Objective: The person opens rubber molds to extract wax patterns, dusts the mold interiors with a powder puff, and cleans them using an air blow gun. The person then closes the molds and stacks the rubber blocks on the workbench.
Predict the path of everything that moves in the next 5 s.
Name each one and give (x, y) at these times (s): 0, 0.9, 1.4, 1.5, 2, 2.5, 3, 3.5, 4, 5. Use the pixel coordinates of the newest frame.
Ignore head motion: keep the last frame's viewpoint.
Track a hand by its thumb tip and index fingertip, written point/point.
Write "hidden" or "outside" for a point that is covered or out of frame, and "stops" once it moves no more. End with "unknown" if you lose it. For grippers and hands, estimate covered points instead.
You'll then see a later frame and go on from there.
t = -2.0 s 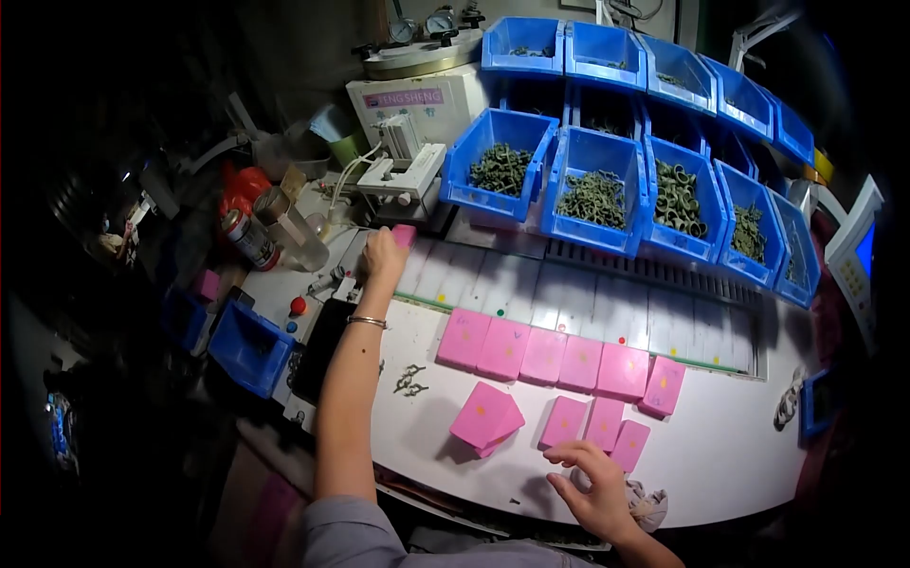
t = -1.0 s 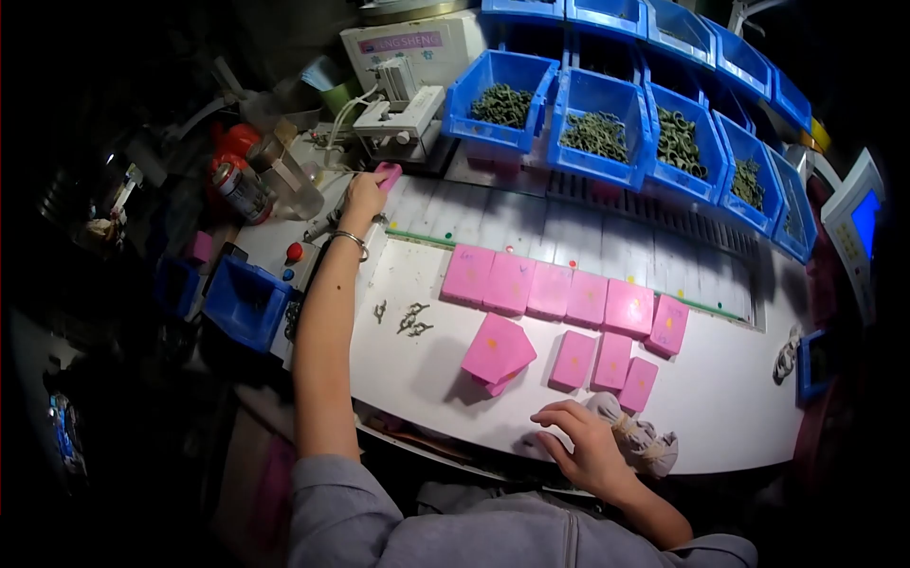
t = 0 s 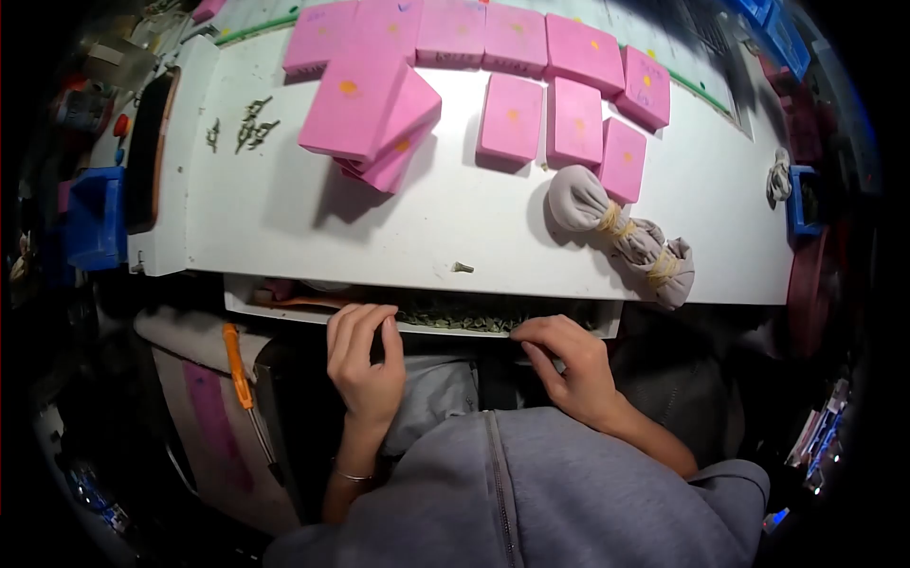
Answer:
stack of four pink rubber molds: (370, 121) (370, 121) (370, 121) (370, 121) (378, 114) (396, 135) (410, 219) (420, 225) (429, 246) (427, 227)
white workbench drawer: (422, 314) (412, 333) stops

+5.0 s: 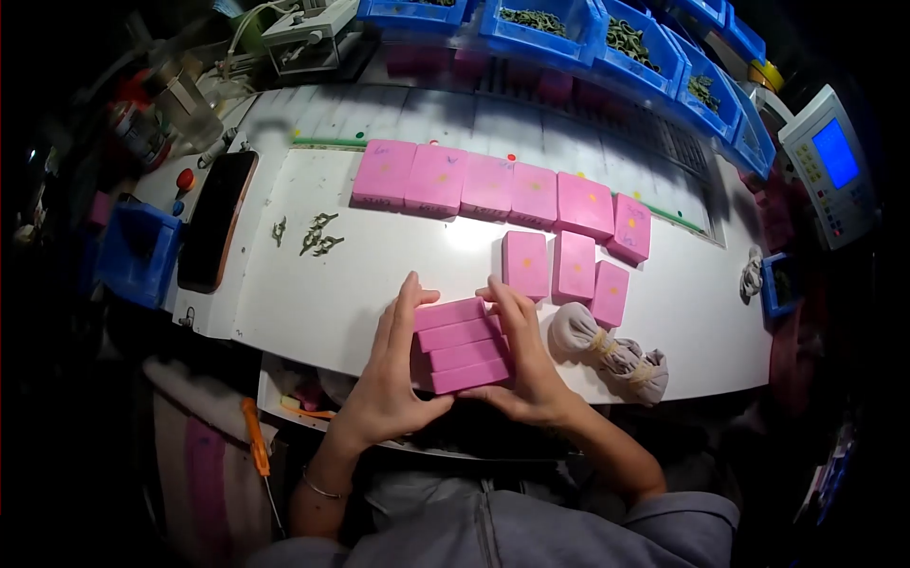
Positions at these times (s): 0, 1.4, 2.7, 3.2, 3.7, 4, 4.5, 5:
stack of four pink rubber molds: (462, 345) (466, 339) (469, 340) (473, 330) (477, 337) (477, 338) (474, 338) (461, 324)
left hand: (462, 396)/(410, 275) (484, 403)/(448, 293) (487, 384)/(435, 266) (498, 393)/(428, 264) (494, 380)/(445, 264) (496, 379)/(452, 262) (496, 384)/(463, 276) (475, 359)/(428, 272)
right hand: (461, 397)/(497, 282) (494, 409)/(492, 274) (519, 390)/(515, 348) (493, 380)/(514, 333) (457, 404)/(505, 278) (458, 397)/(499, 272) (462, 392)/(494, 275) (431, 144)/(427, 105)

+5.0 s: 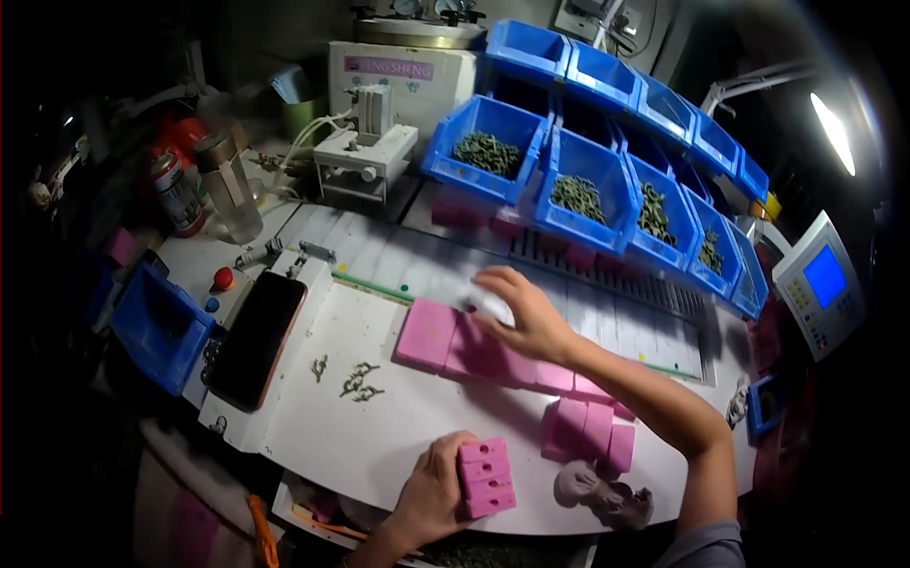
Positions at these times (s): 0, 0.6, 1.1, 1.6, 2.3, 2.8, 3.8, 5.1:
pair of pink rubber molds: (459, 210) (459, 210) (429, 192) (451, 225) (454, 408) (494, 422) (488, 425) (475, 434)
left hand: (495, 503)/(468, 438) (489, 496)/(470, 430) (493, 491)/(476, 430) (493, 493)/(472, 433) (465, 413)/(442, 370) (450, 446)/(453, 369) (493, 505)/(448, 406) (297, 566)/(230, 537)
right hand: (478, 322)/(477, 281) (445, 212)/(452, 192) (443, 198)/(452, 176) (445, 253)/(457, 219) (479, 425)/(466, 347) (508, 428)/(493, 382) (527, 452)/(498, 393) (617, 493)/(572, 437)

